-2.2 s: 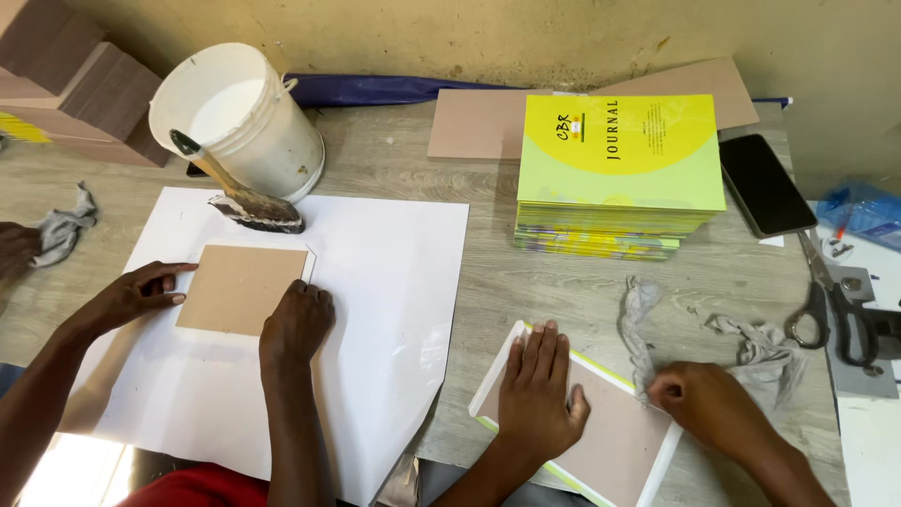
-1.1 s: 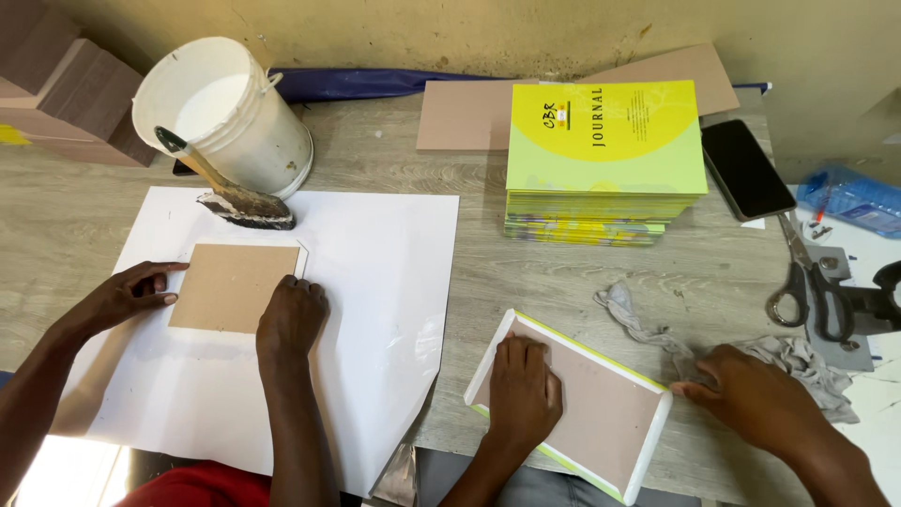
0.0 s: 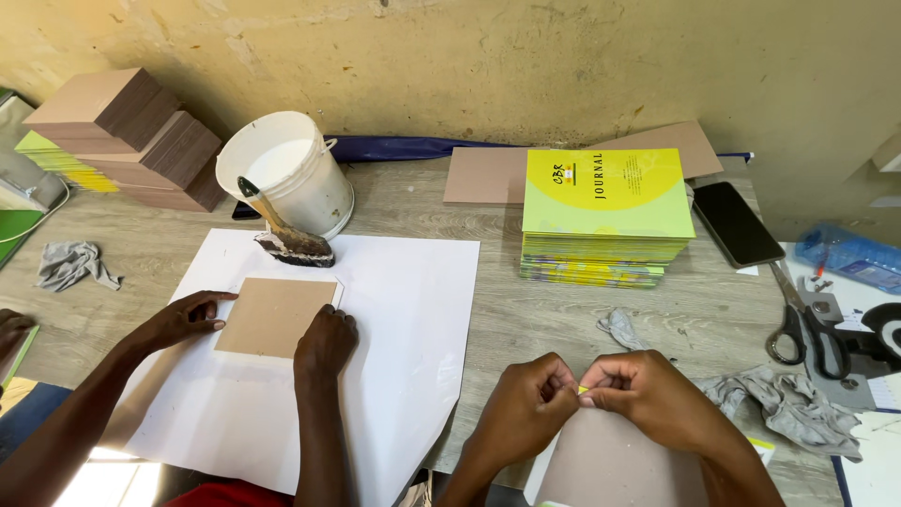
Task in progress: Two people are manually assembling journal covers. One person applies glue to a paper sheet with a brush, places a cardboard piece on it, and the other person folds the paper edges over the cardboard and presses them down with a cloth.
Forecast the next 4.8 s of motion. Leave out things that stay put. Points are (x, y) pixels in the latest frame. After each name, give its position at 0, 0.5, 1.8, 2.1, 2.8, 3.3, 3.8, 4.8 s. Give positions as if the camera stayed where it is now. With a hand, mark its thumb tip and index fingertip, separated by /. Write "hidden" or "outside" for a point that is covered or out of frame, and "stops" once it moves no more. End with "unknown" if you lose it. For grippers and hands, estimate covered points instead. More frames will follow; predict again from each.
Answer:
cardboard journal cover with yellow-green edges: (626, 465) (644, 479) (619, 465) (562, 481) (582, 436) (573, 417) (585, 406) (582, 417)
left hand: (572, 401)/(573, 407) (600, 408)/(599, 418) (637, 441)/(614, 442) (619, 438)/(608, 435) (565, 362)/(553, 383) (531, 324)/(526, 354) (549, 360)/(544, 331) (582, 383)/(591, 352)
right hand: (582, 401)/(584, 414) (604, 419)/(605, 429) (640, 435)/(636, 440) (635, 431)/(638, 437) (612, 392)/(628, 346) (646, 365)/(624, 366) (623, 337)/(618, 327) (651, 432)/(655, 392)

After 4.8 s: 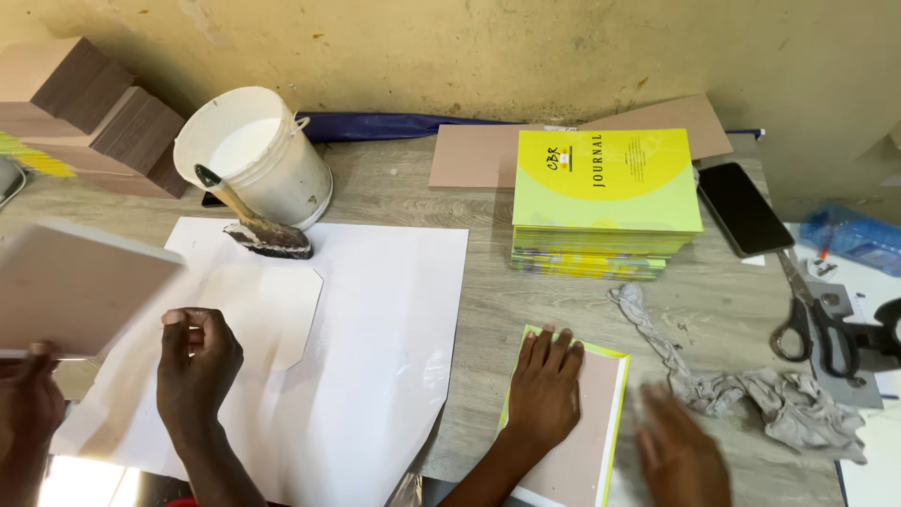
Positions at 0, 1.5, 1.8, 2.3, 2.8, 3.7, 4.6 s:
cardboard journal cover with yellow-green edges: (570, 422) (571, 422) (567, 413) (558, 421) (562, 421) (555, 416) outside
crumpled grey cloth: (753, 390) (651, 310) (612, 301) (638, 314) (709, 343) stops
left hand: (571, 386)/(580, 353) (548, 391)/(564, 365) (550, 387)/(564, 365) (546, 380)/(561, 356) (514, 384)/(521, 354) (482, 370)/(449, 346) (621, 498)/(601, 505)
right hand: (642, 434)/(647, 393) (582, 335)/(573, 344) (548, 329)/(539, 343) (570, 347)/(563, 355) (698, 376)/(726, 345) (648, 473)/(626, 479) (631, 494)/(614, 494)

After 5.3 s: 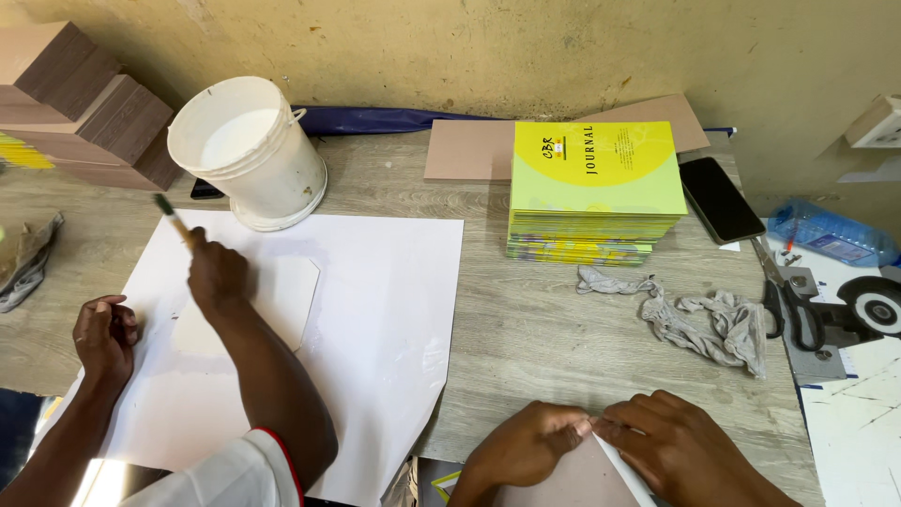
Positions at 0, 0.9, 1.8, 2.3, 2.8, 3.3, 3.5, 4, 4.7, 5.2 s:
cardboard journal cover with yellow-green edges: (577, 479) (591, 450) (617, 490) (625, 491) (630, 490) (636, 464) (617, 449) (573, 469) (566, 398) (555, 403)
left hand: (594, 431)/(569, 457) (541, 376)/(566, 408) (609, 465)/(615, 466) (631, 462)/(638, 451) (631, 449)/(618, 465) (505, 388)/(601, 416) (545, 397)/(538, 430) (534, 415)/(525, 439) (565, 341)/(542, 304) (575, 364)/(589, 329)
right hand: (610, 451)/(596, 436) (651, 430)/(639, 405) (618, 475)/(611, 487) (633, 474)/(619, 483) (635, 483)/(623, 491) (692, 415)/(677, 418) (691, 394)/(676, 391) (619, 437)/(615, 455) (580, 362)/(602, 326) (583, 380)/(600, 351)

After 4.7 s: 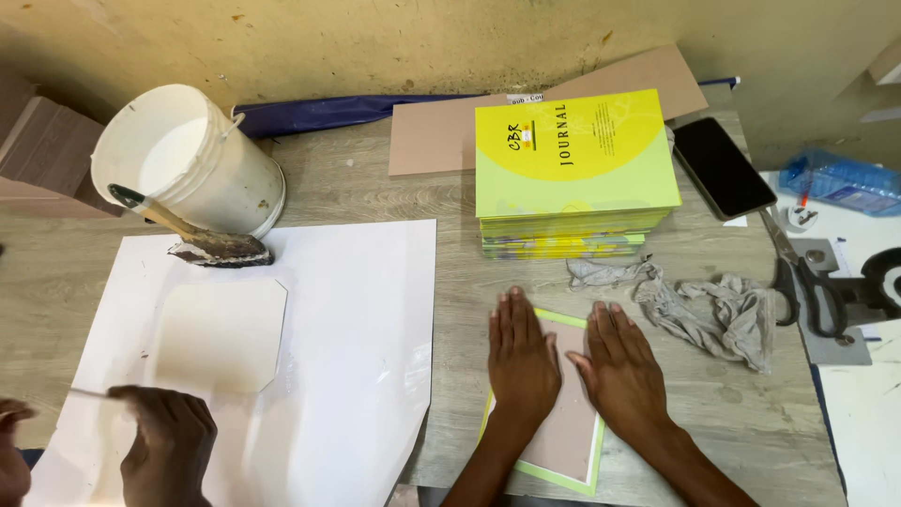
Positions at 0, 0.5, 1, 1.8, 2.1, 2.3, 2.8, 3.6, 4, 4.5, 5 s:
cardboard journal cover with yellow-green edges: (556, 406) (544, 412) (534, 423) (531, 413) (534, 421) (529, 420) (541, 418) (550, 391) (572, 364) (575, 394) (589, 420)
crumpled grey cloth: (697, 307) (697, 307) (639, 289) (562, 333) (524, 276) (553, 299) (701, 357) stops
left hand: (553, 342)/(524, 304) (565, 368)/(577, 328) (550, 389)/(570, 373) (533, 386)/(552, 379) (532, 385)/(546, 385) (530, 384)/(539, 391) (464, 382)/(482, 367) (527, 468)/(509, 459) (562, 476)/(559, 465) outside/(562, 443) (153, 366)/(177, 332)
right hand: (570, 364)/(592, 322) (575, 384)/(591, 351) (654, 348)/(649, 339) (617, 389)/(610, 398) (535, 324)/(532, 328) (580, 360)/(581, 367) (737, 402)/(767, 362) (592, 473)/outside (576, 476)/outside (688, 422)/(667, 452) unknown

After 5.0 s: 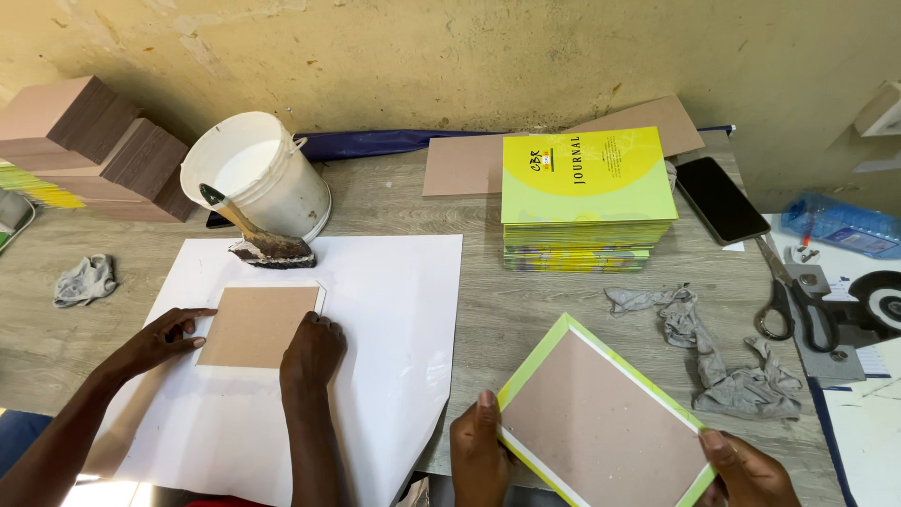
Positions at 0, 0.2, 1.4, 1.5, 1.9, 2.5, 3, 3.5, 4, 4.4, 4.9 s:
cardboard journal cover with yellow-green edges: (602, 420) (615, 446) (550, 376) (532, 393) (544, 420) (592, 416) (594, 393) (610, 176) (598, 175) stops
left hand: (220, 335)/(239, 310) (212, 343)/(226, 312) (211, 345)/(226, 315) (211, 342)/(226, 312) (216, 339)/(230, 310) (386, 388)/(381, 360) (518, 420)/(546, 419) (522, 420)/(539, 425) (534, 415)/(543, 433) (535, 415)/(544, 429) (376, 370)/(380, 358)

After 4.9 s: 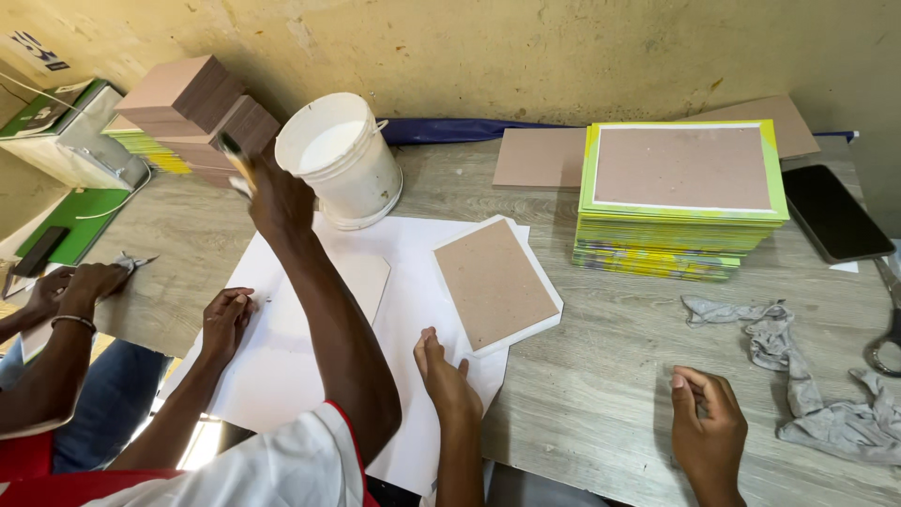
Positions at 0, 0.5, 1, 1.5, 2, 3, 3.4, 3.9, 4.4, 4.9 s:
crumpled grey cloth: (795, 383) (795, 383) (795, 383) (795, 383) (795, 383) (795, 383) (682, 291) (664, 309) (667, 297) (569, 253)
cardboard journal cover with white paper flaps: (496, 286) (496, 286) (508, 271) (626, 413) (684, 488) (645, 402) (645, 390) (642, 389) (635, 371) (624, 341)
left hand: (428, 345)/(432, 335) (431, 325)/(437, 320) (504, 323)/(491, 307) (526, 413)/(555, 394) (595, 432)/(605, 426) (646, 417)/(662, 371) (648, 411)/(670, 385) (642, 410)/(643, 376) (639, 393)/(626, 356) (616, 370)/(611, 348)
right hand: (681, 390)/(678, 378) (679, 386)/(671, 381) (676, 384)/(666, 380) (702, 431)/(675, 404) (713, 449)/(717, 461) (752, 449)/(799, 411) (691, 389)/(677, 397) (729, 412)/(702, 409) (699, 399)/(680, 399) (584, 349)/(578, 349)

